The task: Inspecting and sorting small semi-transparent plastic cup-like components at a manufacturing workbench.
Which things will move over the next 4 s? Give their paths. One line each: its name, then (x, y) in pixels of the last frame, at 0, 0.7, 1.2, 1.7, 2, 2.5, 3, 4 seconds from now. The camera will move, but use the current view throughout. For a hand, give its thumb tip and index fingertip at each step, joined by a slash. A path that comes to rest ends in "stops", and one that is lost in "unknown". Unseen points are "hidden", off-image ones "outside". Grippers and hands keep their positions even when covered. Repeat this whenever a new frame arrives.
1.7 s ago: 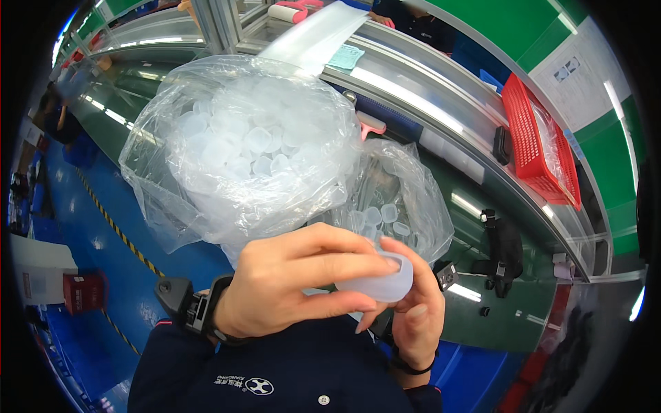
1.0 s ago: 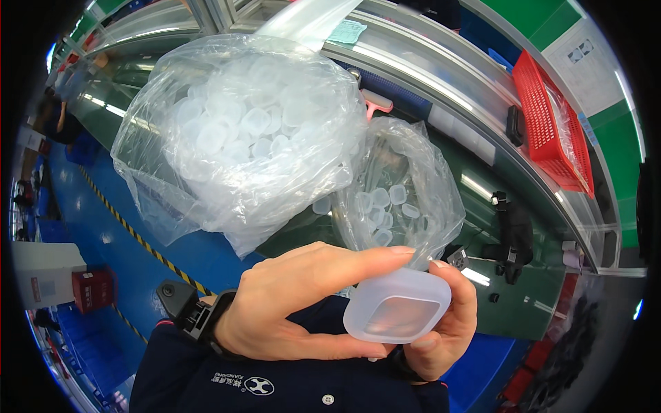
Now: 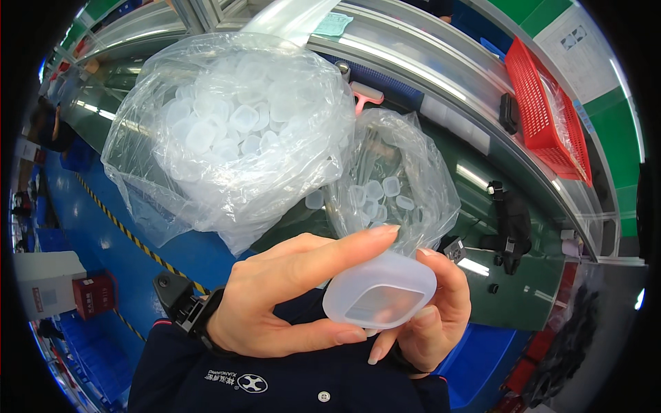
translucent plastic cup: (379, 291) (389, 285) (371, 280) (403, 295) (382, 318) (391, 335) (382, 331) (384, 327)
translucent plastic cup: hidden hidden hidden (314, 184) (369, 253) (369, 284) (357, 288) (388, 298)
left hand: (354, 339)/(375, 240) (357, 315)/(373, 234) (252, 142)/(257, 126) (296, 210)/(293, 148) (339, 300)/(364, 281) (339, 329)/(340, 240) (323, 251)/(331, 251) (327, 251)/(340, 255)
right hand: (416, 315)/(408, 250) (387, 321)/(456, 233) (365, 305)/(413, 233) (407, 275)/(397, 256) (379, 278)/(377, 242) (405, 302)/(385, 267) (387, 303)/(383, 271) (381, 304)/(402, 276)

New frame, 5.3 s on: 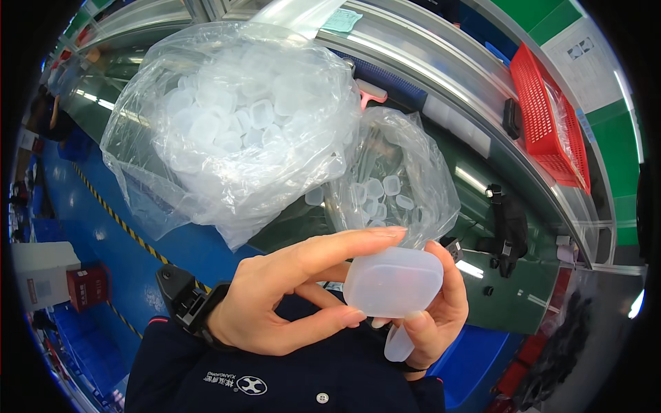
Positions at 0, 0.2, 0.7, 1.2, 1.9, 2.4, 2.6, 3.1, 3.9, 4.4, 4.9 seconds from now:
translucent plastic cup: (399, 344) (396, 342) (388, 334) hidden hidden hidden hidden hidden hidden hidden hidden
translucent plastic cup: (393, 283) (389, 283) (378, 273) hidden hidden hidden hidden hidden hidden hidden hidden
translucent plastic cup: hidden hidden hidden hidden (329, 238) (371, 280) (377, 285) (376, 296) (388, 322) (390, 304) (382, 305)
left hand: (354, 314)/(381, 230) (357, 309)/(367, 236) (343, 262)/(360, 222) (241, 140)/(244, 122) (294, 219)/(299, 186) (335, 321)/(350, 225) (338, 324)/(352, 243) (342, 336)/(360, 241) (239, 134)/(245, 119) (371, 338)/(398, 288) (361, 318)/(364, 311)
right hand: (399, 320)/(422, 240) (396, 324)/(421, 245) (388, 317)/(414, 239) (406, 203)/(411, 186) (369, 264)/(369, 214) (390, 312)/(396, 270) (396, 324)/(399, 267) (400, 322)/(429, 230) (447, 304)/(420, 245) (415, 299)/(456, 229) (409, 301)/(446, 235)

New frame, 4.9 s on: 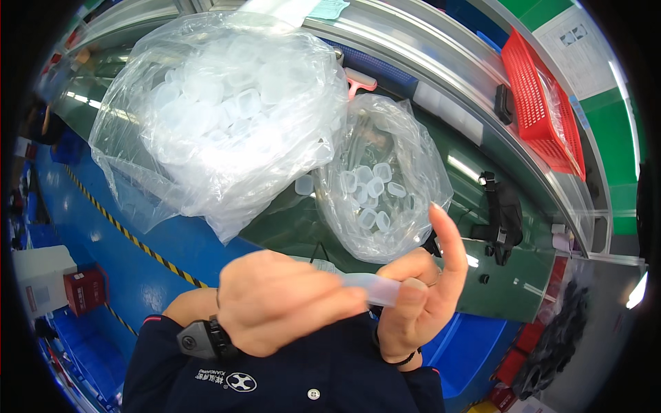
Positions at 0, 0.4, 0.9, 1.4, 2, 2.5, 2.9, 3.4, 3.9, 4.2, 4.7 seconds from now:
translucent plastic cup: (370, 290) (396, 324) (394, 309) (380, 297) (387, 314) (387, 286) (394, 287) (408, 281) (378, 269) (362, 291) (373, 318)
translucent plastic cup: hidden hidden hidden hidden hidden hidden hidden hidden (244, 107) (333, 239) (362, 268)
left hand: (349, 305)/(351, 297) (230, 269)/(239, 266) (329, 369)/(358, 259) (344, 275)/(347, 286) (358, 344)/(375, 298) (355, 285)/(357, 279) (252, 252)/(267, 249) (239, 113)/(245, 94) (258, 111)/(248, 95) (302, 234)/(306, 182) (329, 341)/(326, 217)
right hand: (398, 285)/(436, 217) (469, 299)/(449, 218) (463, 276)/(440, 218) (440, 274)/(430, 213) (456, 278)/(431, 215) (421, 312)/(406, 230) (448, 318)/(412, 232) (438, 263)/(416, 204) (398, 252)/(373, 203) (353, 272)/(359, 229) (383, 302)/(387, 263)

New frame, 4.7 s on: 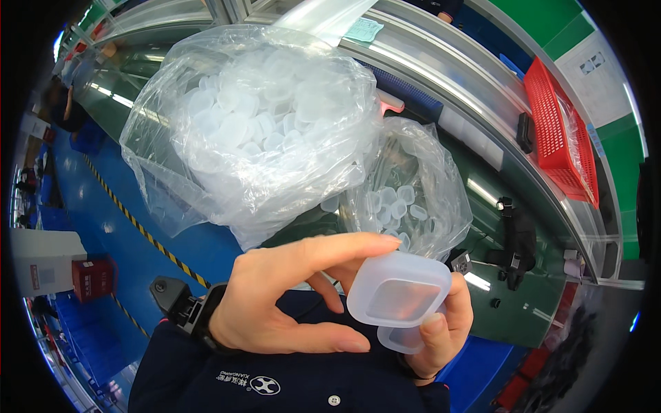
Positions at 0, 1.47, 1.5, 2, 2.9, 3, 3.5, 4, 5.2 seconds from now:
translucent plastic cup: (402, 333) (403, 329) (403, 329) (406, 335) (414, 337) (413, 336) (419, 339) (405, 339) (421, 331)
translucent plastic cup: (399, 289) (403, 293) (402, 293) (409, 292) (426, 291) (423, 290) (434, 288) (412, 294) (397, 290)
left hand: (366, 353)/(373, 243) (356, 287)/(397, 251) (357, 285)/(398, 249) (368, 298)/(386, 234) (382, 336)/(409, 226) (382, 329)/(405, 227) (328, 274)/(333, 264) (378, 335)/(370, 319) (382, 311)/(389, 309)
right hand: (412, 320)/(418, 285) (414, 322)/(423, 291) (413, 322)/(423, 291) (423, 326)/(427, 293) (449, 309)/(429, 287) (448, 308)/(428, 286) (456, 312)/(427, 285) (430, 307)/(407, 285) (438, 324)/(441, 259)

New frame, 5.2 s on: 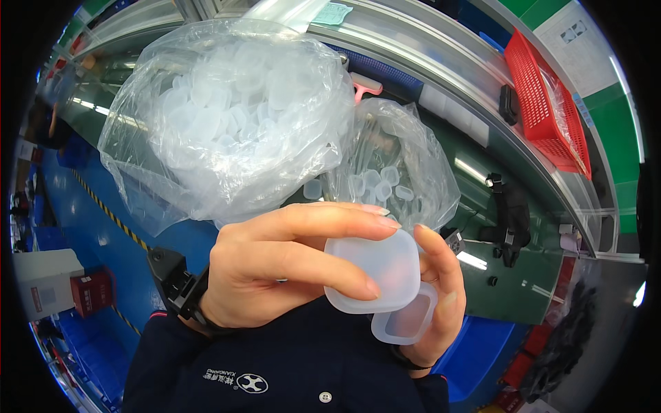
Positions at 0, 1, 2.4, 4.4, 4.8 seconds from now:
translucent plastic cup: (405, 315) (405, 297) (408, 301) hidden hidden
translucent plastic cup: hidden hidden hidden (312, 186) (378, 254)
left hand: (356, 294)/(361, 291) (383, 305)/(381, 183) (383, 300)/(380, 224) (291, 201)/(302, 143) (301, 258)/(334, 239)
right hand: (423, 306)/(422, 235) (378, 308)/(406, 239) (375, 303)/(414, 249) (368, 240)/(370, 197) (385, 291)/(408, 209)

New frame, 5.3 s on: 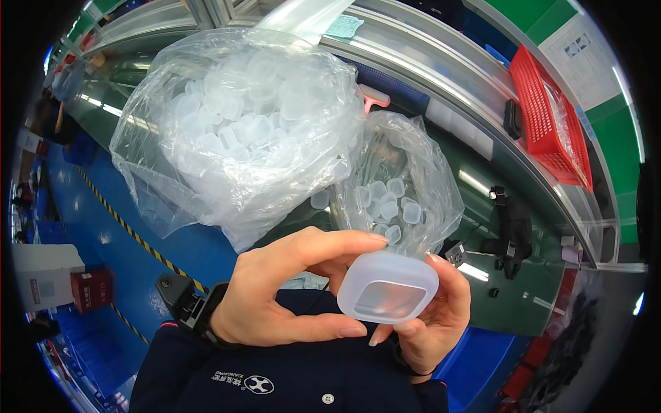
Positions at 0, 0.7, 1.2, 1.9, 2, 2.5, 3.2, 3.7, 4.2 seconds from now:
translucent plastic cup: (387, 287) (399, 290) (382, 287) (395, 283) (396, 289) (393, 286) (397, 329) (401, 340) (398, 345)
translucent plastic cup: hidden hidden hidden hidden hidden (242, 124) (392, 266) (395, 282) (389, 291)
left hand: (362, 355)/(366, 236) (353, 324)/(380, 237) (343, 296)/(365, 299) (317, 210)/(344, 196) (289, 148)/(299, 128) (255, 124)/(247, 114) (359, 309)/(363, 240) (334, 291)/(351, 214) (351, 347)/(353, 240)
right hand: (388, 329)/(420, 258) (405, 330)/(427, 257) (391, 324)/(434, 243) (397, 325)/(464, 246) (405, 322)/(463, 246) (419, 284)/(422, 248) (398, 295)/(408, 250) (410, 314)/(408, 278) (408, 322)/(407, 286)

